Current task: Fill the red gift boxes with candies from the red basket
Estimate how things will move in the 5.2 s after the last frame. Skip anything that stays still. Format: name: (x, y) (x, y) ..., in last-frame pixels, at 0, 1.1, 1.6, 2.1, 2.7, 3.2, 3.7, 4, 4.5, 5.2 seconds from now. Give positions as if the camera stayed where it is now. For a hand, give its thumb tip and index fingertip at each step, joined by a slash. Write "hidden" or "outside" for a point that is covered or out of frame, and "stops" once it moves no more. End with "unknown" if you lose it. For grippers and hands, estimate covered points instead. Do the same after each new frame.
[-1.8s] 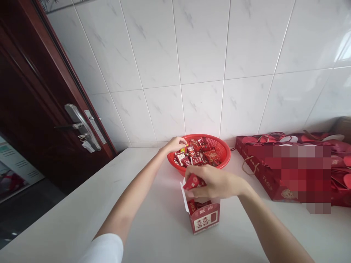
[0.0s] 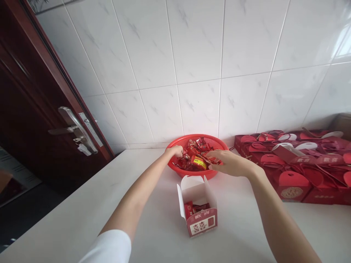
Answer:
red gift box with white label: (199, 210) (199, 210) (199, 211) (198, 212) (211, 216) (211, 215) (213, 215) (212, 214) (215, 215) (322, 226)
small red-wrapped candy: (184, 155) (195, 159) hidden hidden hidden hidden hidden hidden hidden hidden
left hand: (181, 157)/(182, 156) (190, 158)/(196, 155) (183, 189)/(187, 192) (189, 190)/(192, 187) (206, 197)/(206, 195) (205, 182)/(205, 192) (205, 204)/(211, 174) (206, 202)/(211, 181) (217, 215)/(217, 191) (218, 205)/(221, 206)
right hand: (211, 164)/(206, 161) (200, 161)/(196, 162) (200, 186)/(192, 184) unknown

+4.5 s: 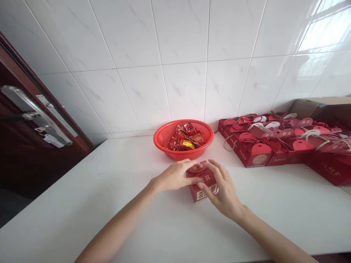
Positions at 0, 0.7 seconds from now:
red gift box with white label: (202, 182) (275, 177)
left hand: (204, 181)/(204, 165) (205, 175)/(207, 177)
right hand: (200, 182)/(203, 165) (271, 180)/(278, 166)

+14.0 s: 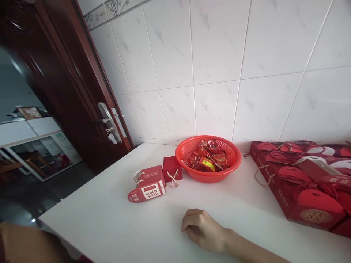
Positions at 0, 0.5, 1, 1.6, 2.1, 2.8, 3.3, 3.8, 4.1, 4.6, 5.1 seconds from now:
red gift box with round gold emblem: hidden (191, 184) (212, 170) (217, 167) (217, 168) (216, 170) (216, 167) (217, 167) (218, 166) (218, 164) (221, 163)
right hand: (190, 234)/(181, 238) (213, 174)/(193, 175) (231, 157)/(211, 154) (229, 164)/(225, 147) (222, 166)/(225, 151) (221, 167)/(224, 152) (224, 167)/(225, 145) (223, 167)/(225, 144) (225, 169)/(224, 143) (235, 163)/(227, 141) (241, 160)/(228, 141)

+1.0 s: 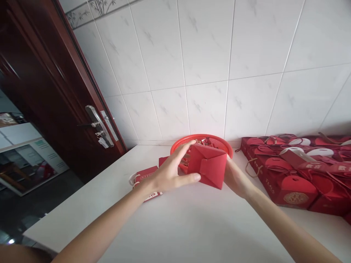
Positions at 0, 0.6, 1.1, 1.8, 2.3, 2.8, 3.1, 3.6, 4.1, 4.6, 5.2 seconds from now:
red gift box with round gold emblem: (206, 166) (210, 162) (210, 164) (209, 165) (209, 163) (210, 162) (211, 161) (211, 160) (214, 158) (211, 157) (214, 202)
left hand: (200, 177)/(196, 141) (205, 179)/(204, 143) (204, 179)/(204, 147) (204, 181)/(204, 148) (203, 180)/(199, 145) (207, 183)/(199, 145) (209, 182)/(197, 144) (208, 179)/(196, 141) (213, 181)/(197, 143) (191, 147)/(216, 159) (195, 199)/(187, 211)
right hand: (222, 152)/(205, 151) (221, 158)/(216, 143) (215, 161)/(217, 147) (214, 162)/(216, 148) (216, 162)/(217, 141) (216, 162)/(216, 141) (218, 163)/(216, 139) (226, 157)/(219, 138) (231, 153)/(219, 138) (220, 168)/(222, 137) (219, 182)/(212, 182)

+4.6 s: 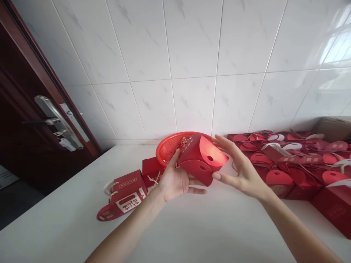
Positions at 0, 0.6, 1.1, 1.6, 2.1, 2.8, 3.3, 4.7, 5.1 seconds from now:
red gift box with round gold emblem: (202, 159) (206, 206) (197, 204) (202, 202) (205, 201) (204, 202) (202, 206) (205, 208) (196, 201)
left hand: (180, 148)/(206, 160) (185, 205)/(176, 219) (186, 185)/(183, 191) (187, 200)/(189, 208) (195, 206)/(182, 215) (195, 199)/(192, 196) (196, 208)/(193, 196) (198, 228)/(195, 190) (186, 201)/(187, 178)
right hand: (213, 172)/(214, 137) (210, 183)/(203, 185) (196, 185)/(196, 186) (210, 172)/(202, 174) (216, 175)/(207, 182) (220, 185)/(210, 195) (203, 189)/(208, 199) (216, 220)/(206, 176) (210, 212)/(200, 175)

